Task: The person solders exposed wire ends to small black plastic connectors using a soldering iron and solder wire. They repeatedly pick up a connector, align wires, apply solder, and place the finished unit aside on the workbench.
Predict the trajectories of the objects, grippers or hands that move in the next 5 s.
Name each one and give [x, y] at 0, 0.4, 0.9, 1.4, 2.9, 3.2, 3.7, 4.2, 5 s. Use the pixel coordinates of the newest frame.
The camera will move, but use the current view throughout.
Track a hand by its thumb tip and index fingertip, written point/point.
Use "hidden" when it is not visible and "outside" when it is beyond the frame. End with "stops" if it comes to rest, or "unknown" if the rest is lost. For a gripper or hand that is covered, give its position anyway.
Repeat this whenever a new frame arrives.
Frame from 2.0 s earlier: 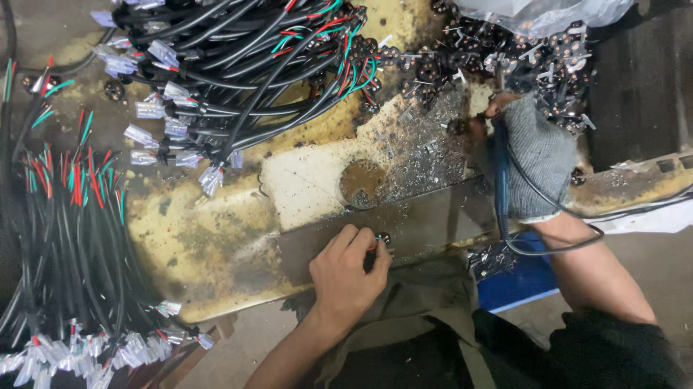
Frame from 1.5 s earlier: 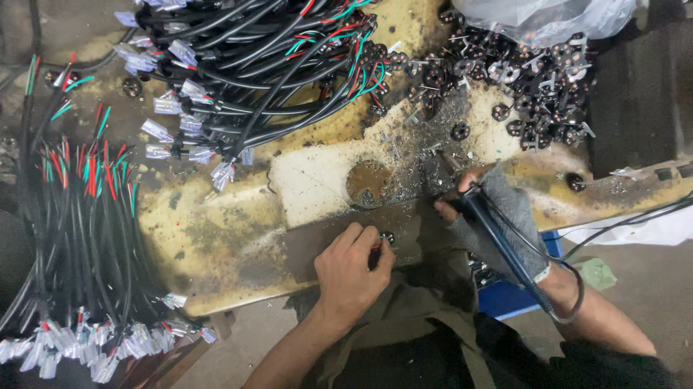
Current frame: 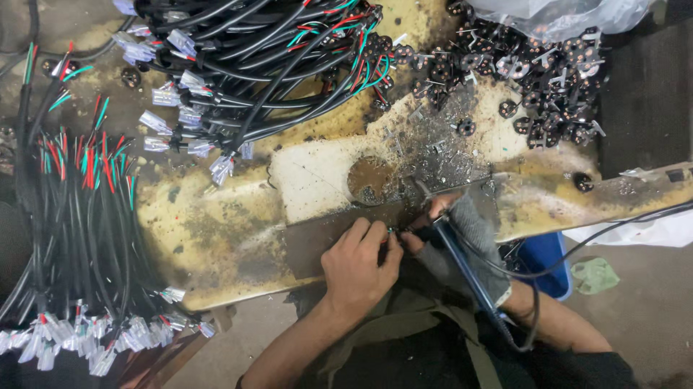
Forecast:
blue-handled soldering iron: [457, 257] [447, 253] [446, 248] [446, 254] [467, 253] [457, 278] [464, 255] [441, 264] [467, 304]
black cable with round connector: [374, 265] [360, 263] [270, 169] stops
black cable with red and green wires: hidden hidden hidden [53, 229] [358, 262] [361, 257] [364, 266] [344, 216] [369, 261]
black cable with clear terminals: hidden hidden hidden [33, 225] [176, 208] stops
small round black connector: [413, 220] [407, 221] [411, 221] [405, 224] hidden [395, 233] stops
left hand: [393, 238]/[382, 239] [390, 241]/[375, 232] [284, 176]/[253, 131] [88, 249]/[62, 242] [387, 244]/[385, 234] [385, 235]/[381, 235] [391, 247]/[383, 243] [361, 192]/[351, 196] [391, 243]/[383, 243]
right hand: [407, 236]/[431, 208] [405, 234]/[429, 212] [400, 226]/[428, 206] [397, 227]/[423, 213] [404, 238]/[434, 211] [405, 257]/[434, 239] [405, 242]/[435, 220] [408, 247]/[418, 232] [427, 259]/[432, 260]

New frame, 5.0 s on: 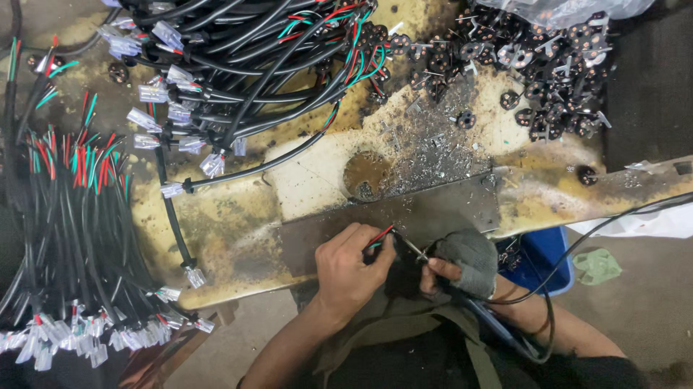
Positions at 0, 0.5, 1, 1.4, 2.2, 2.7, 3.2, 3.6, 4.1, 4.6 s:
blue-handled soldering iron: [468, 298] [479, 297] [488, 286] [478, 299] [464, 304] [454, 288] [453, 258] [464, 256] [456, 258] [446, 275]
black cable with red and green wires: [367, 257] [371, 258] [375, 259] [376, 259] [374, 259] [375, 257] [373, 255] [368, 263] [342, 221] [350, 262]
small round black connector: [392, 234] [392, 234] [392, 234] [392, 234] [392, 234] [399, 233] [397, 231] [400, 238] [373, 205] [383, 239]
left hand: [390, 239]/[382, 239] [392, 241]/[384, 237] [393, 243]/[384, 240] [394, 242]/[385, 240] [391, 240]/[384, 240] [393, 240]/[383, 238] [391, 242]/[381, 232] [391, 241]/[389, 232] [362, 192]/[352, 207] [372, 235]/[368, 235]
right hand: [427, 253]/[432, 255] [433, 259]/[436, 274] [443, 248]/[453, 255] [444, 264]/[449, 261] [428, 285]/[428, 277] [433, 266]/[421, 252] [400, 235]/[423, 223] [405, 231]/[432, 217] [398, 235]/[429, 216] [396, 261]/[420, 246]

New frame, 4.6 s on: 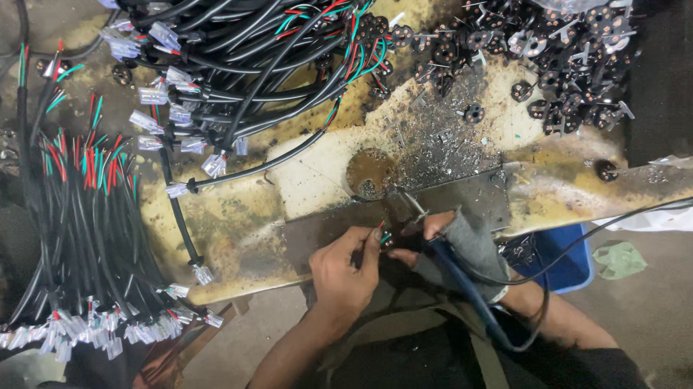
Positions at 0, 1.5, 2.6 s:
blue-handled soldering iron: [455, 272] [479, 309] [492, 301]
black cable with red and green wires: [356, 259] [372, 261] [377, 262]
left hand: [378, 232]/[375, 232] [389, 244]/[379, 245] [394, 246]/[383, 241]
right hand: [404, 257]/[428, 243] [430, 271]/[435, 271] [447, 260]/[450, 254]

